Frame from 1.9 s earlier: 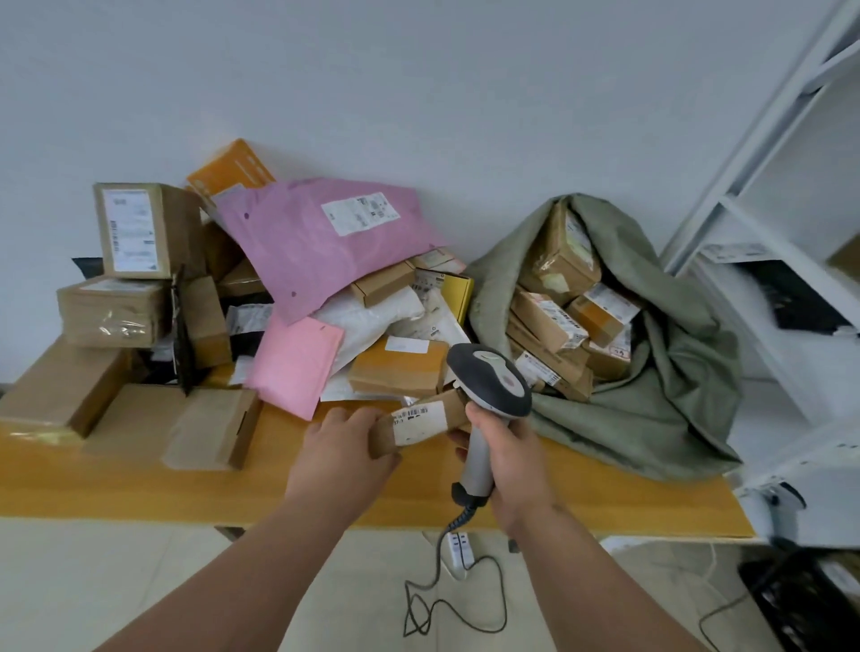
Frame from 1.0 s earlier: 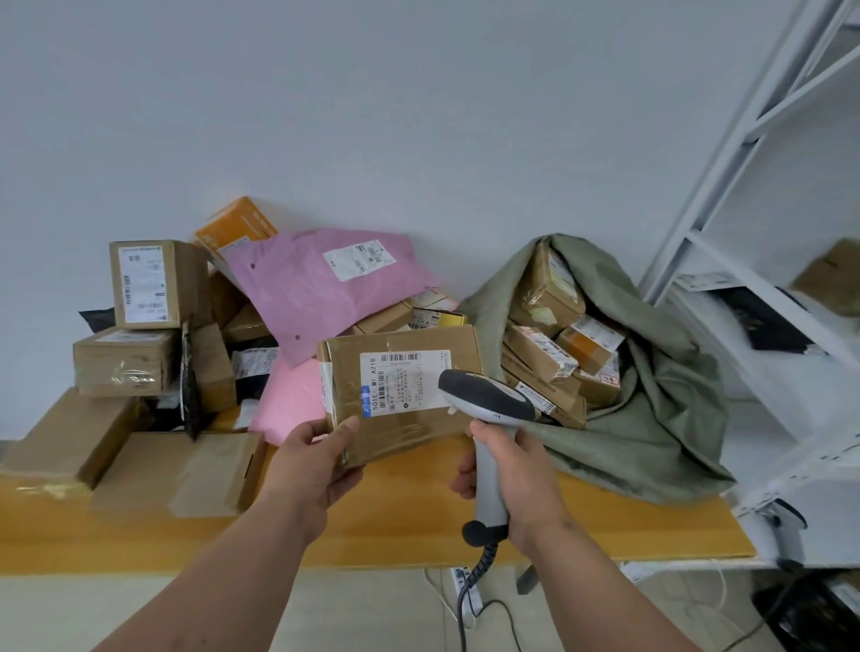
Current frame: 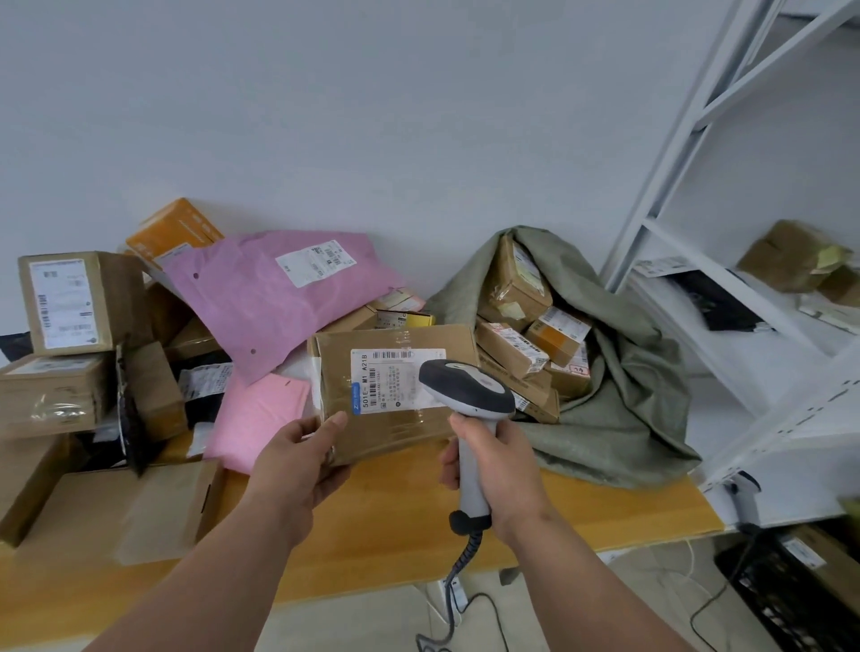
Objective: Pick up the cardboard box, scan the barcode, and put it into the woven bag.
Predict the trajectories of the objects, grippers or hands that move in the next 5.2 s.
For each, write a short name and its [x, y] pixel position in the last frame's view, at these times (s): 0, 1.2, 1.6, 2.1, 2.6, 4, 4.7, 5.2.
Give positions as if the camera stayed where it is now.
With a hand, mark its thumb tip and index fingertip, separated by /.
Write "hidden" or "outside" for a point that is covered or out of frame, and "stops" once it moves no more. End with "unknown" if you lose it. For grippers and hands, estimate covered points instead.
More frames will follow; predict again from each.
handheld barcode scanner: [469, 419] [627, 332] [610, 322] [606, 320] [515, 333] [440, 414] [496, 370] [494, 370]
flat cardboard box with blue-marked label: [396, 391] [548, 334] [563, 314] [559, 322] [566, 325] stops
orange-brown cardboard box: [373, 413] [373, 413] [373, 413] [373, 413] [373, 413] [382, 423] [411, 394] [416, 402]
left hand: [344, 414]/[336, 416] [567, 341]/[545, 339] [570, 322]/[553, 312] [545, 326]/[525, 312] [425, 354]/[411, 342] [359, 432]/[339, 435] [380, 431]/[376, 390] [364, 399]/[375, 365]
right hand: [449, 417]/[448, 426] [615, 324]/[617, 320] [600, 312]/[601, 311] [595, 318]/[594, 322] [504, 330]/[500, 340] [426, 416]/[428, 410] [481, 367]/[482, 367] [474, 364]/[477, 360]

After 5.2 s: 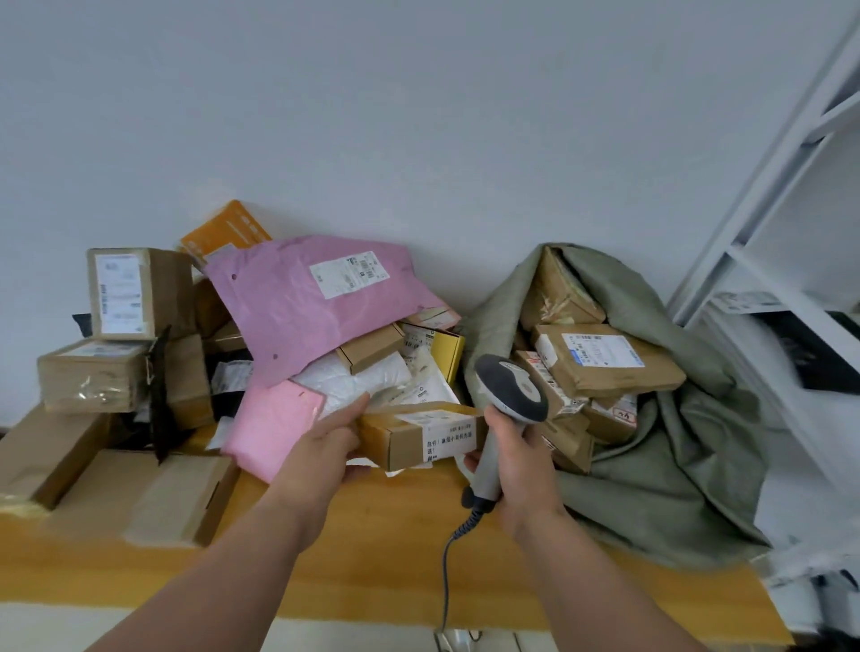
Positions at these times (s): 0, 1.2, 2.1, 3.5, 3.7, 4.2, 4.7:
handheld barcode scanner: [504, 414] [465, 456] [548, 433] [588, 335] [511, 356] [350, 415] [258, 453]
orange-brown cardboard box: [419, 434] [394, 391] [453, 386] [591, 337] stops
left hand: [356, 428]/[373, 392] [341, 408]/[321, 358] [411, 400]/[395, 356] [486, 326]/[480, 310] [401, 347]/[394, 331] [212, 438]/[198, 428] [133, 503]/[111, 489]
right hand: [482, 404]/[488, 399] [449, 471]/[451, 490] [525, 426]/[530, 420] [573, 335]/[569, 339] [497, 358]/[495, 363] [332, 422]/[335, 427] [236, 457]/[245, 465]

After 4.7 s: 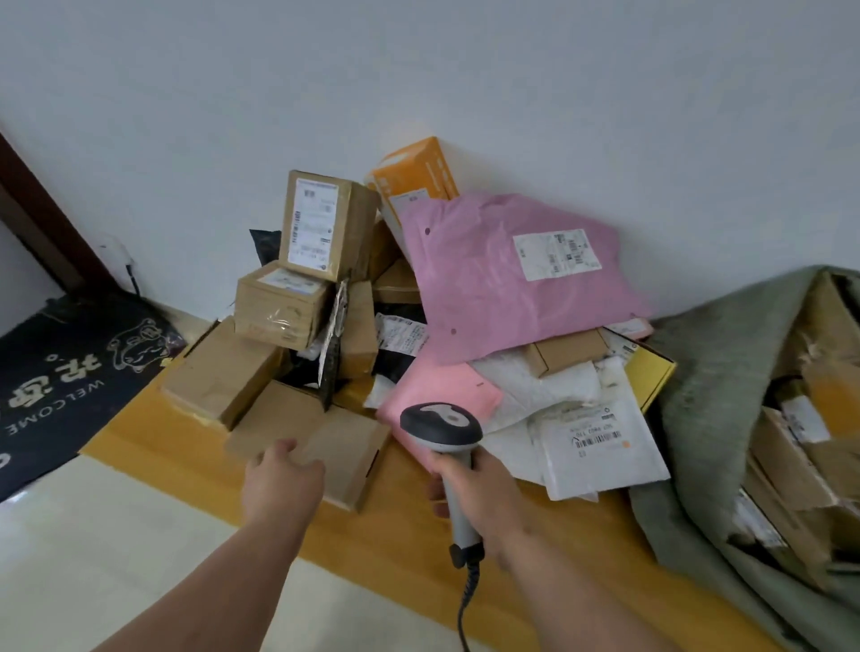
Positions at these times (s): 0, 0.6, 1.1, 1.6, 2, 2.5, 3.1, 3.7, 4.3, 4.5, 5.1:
handheld barcode scanner: [447, 453] [367, 463] [437, 526] [664, 599] outside outside [735, 596] [824, 629] outside outside outside
flat cardboard box with red-circled label: [309, 441] [319, 452] [350, 501] [465, 521] [547, 557] [561, 490] [588, 459] [672, 480] outside outside outside
left hand: [312, 460]/[289, 434] [254, 470]/[245, 446] [271, 475]/[266, 498] [374, 503]/[371, 534] [470, 586]/[473, 551] [509, 540]/[484, 465] [540, 426]/[521, 392] [642, 409]/[632, 382] [747, 396]/[730, 383] [780, 379]/[769, 374] outside/[836, 309]
right hand: [427, 453]/[429, 460] [350, 467]/[354, 457] [417, 525]/[425, 511] [634, 595]/[630, 569] outside/[737, 633] [744, 642]/[735, 647] [705, 600]/[702, 618] outside outside outside outside

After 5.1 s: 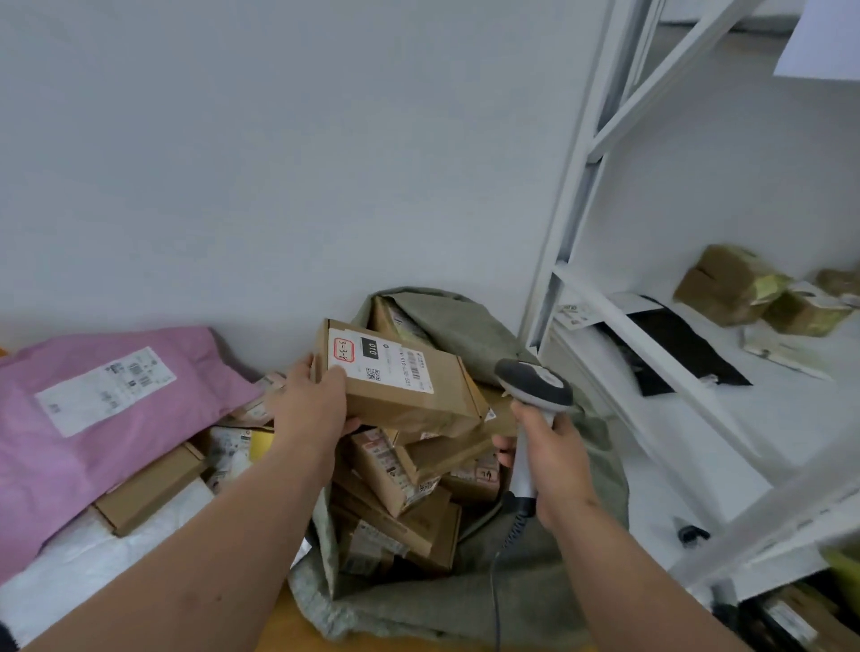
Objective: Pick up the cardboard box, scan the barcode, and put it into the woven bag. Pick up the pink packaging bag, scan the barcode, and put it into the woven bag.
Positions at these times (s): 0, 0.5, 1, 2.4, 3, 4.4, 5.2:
handheld barcode scanner: [531, 410] [513, 359] [534, 220] [540, 268] [521, 286] [216, 487] [158, 463]
flat cardboard box with red-circled label: [398, 379] [440, 367] [442, 349] [532, 429] stops
green woven bag: [464, 484] [464, 484] [490, 412] [438, 440] [428, 446] [475, 443] [475, 443]
left hand: [332, 366]/[309, 347] [364, 365]/[340, 338] [364, 345]/[334, 338] [303, 361]/[305, 373] [319, 395]/[265, 381] outside outside
right hand: [513, 402]/[514, 401] [503, 345]/[504, 350] [519, 218]/[522, 219] [523, 263]/[536, 272] [504, 276]/[507, 286] [184, 491]/[194, 497] [128, 466]/[140, 475]

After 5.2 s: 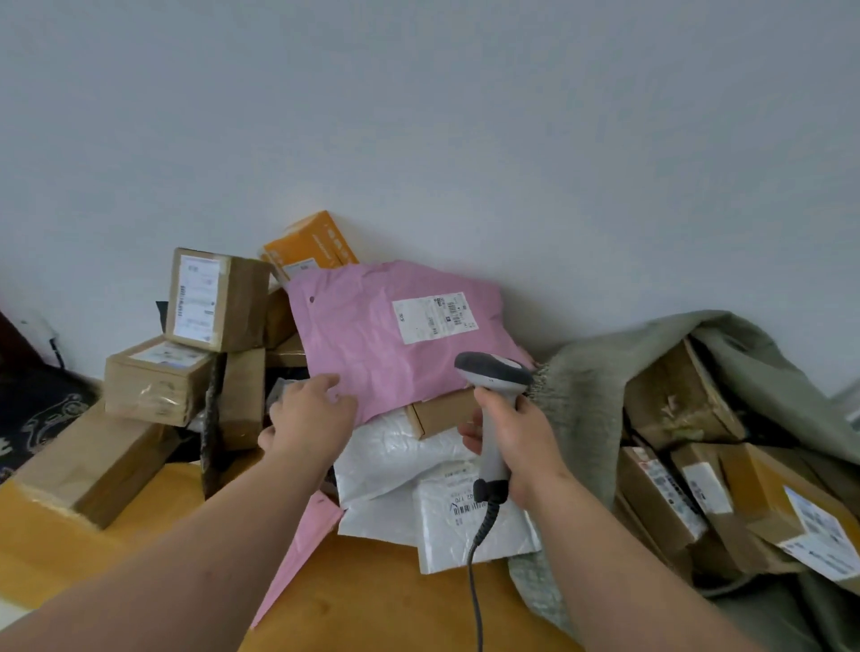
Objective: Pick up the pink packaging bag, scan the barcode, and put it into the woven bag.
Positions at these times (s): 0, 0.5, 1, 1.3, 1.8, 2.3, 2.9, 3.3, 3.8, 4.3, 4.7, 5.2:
handheld barcode scanner: [493, 401] [467, 365] [445, 369] [475, 393] [495, 458] [485, 460] [469, 468] [582, 503] outside outside [824, 440] [663, 391]
large pink packaging bag: [403, 333] [396, 332] [399, 324] [386, 321] [392, 345] [402, 357] [401, 368] [486, 321] [806, 399] [787, 485] [706, 441] [674, 406]
green woven bag: [692, 484] [692, 484] [692, 484] [692, 484] [692, 484] [692, 484] [692, 484] [692, 484] [692, 484] [692, 484] [692, 484] [706, 519]
left hand: [345, 393]/[335, 370] [397, 335]/[369, 323] [375, 350]/[384, 337] [348, 359]/[369, 342] [329, 358]/[359, 344] [311, 364]/[364, 349] [307, 353]/[353, 346] [372, 330]/[429, 304] [711, 381]/[750, 349] [702, 460]/[722, 385] [672, 442]/[643, 424] [585, 384]/[580, 358]
right hand: [475, 393]/[474, 402] [452, 349]/[463, 352] [432, 361]/[436, 356] [458, 386]/[456, 391] [476, 478]/[477, 474] [472, 498]/[468, 472] [454, 512]/[458, 503] [553, 504]/[562, 489] outside outside [792, 429]/[816, 439] [648, 381]/[653, 376]

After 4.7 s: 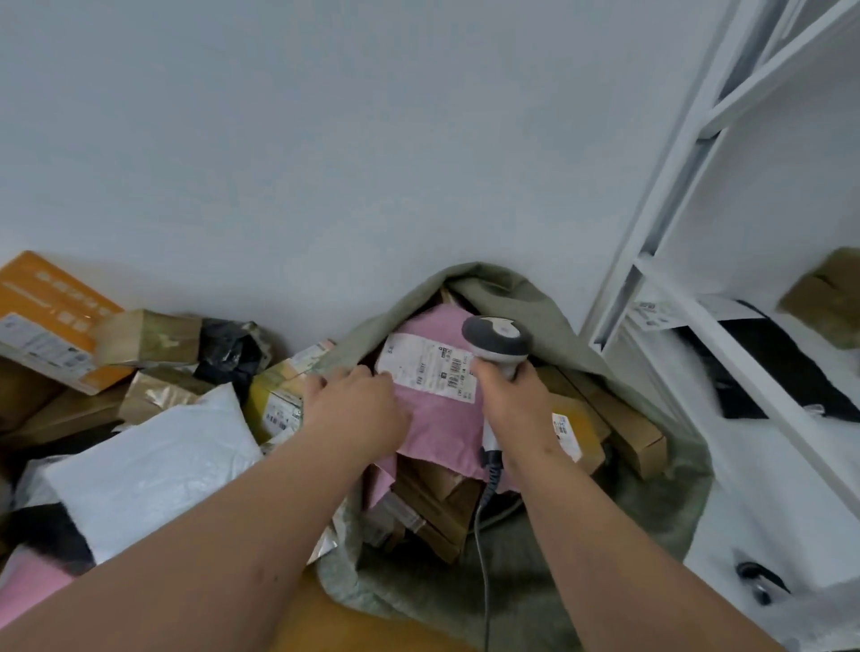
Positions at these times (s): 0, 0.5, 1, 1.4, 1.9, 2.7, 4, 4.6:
handheld barcode scanner: [496, 363] [399, 354] [411, 383] [347, 447] [234, 594] outside outside outside
large pink packaging bag: [437, 390] [421, 363] [420, 399] stops
small cardboard box with barcode label: [220, 606] [220, 606] [220, 606] [220, 606] [219, 613] [206, 624] outside [373, 578]
green woven bag: [504, 464] [507, 446] [512, 453] [509, 445] stops
left hand: [398, 403]/[383, 392] [330, 368]/[331, 343] [269, 393]/[291, 353] [181, 481]/[172, 444] [138, 649]/[145, 617] outside/[146, 641] outside/[186, 641] [300, 580]/[317, 558]
right hand: [477, 360]/[487, 365] [375, 350]/[398, 341] [391, 382]/[395, 387] [323, 459]/[328, 463] [205, 608]/[218, 610] outside outside outside

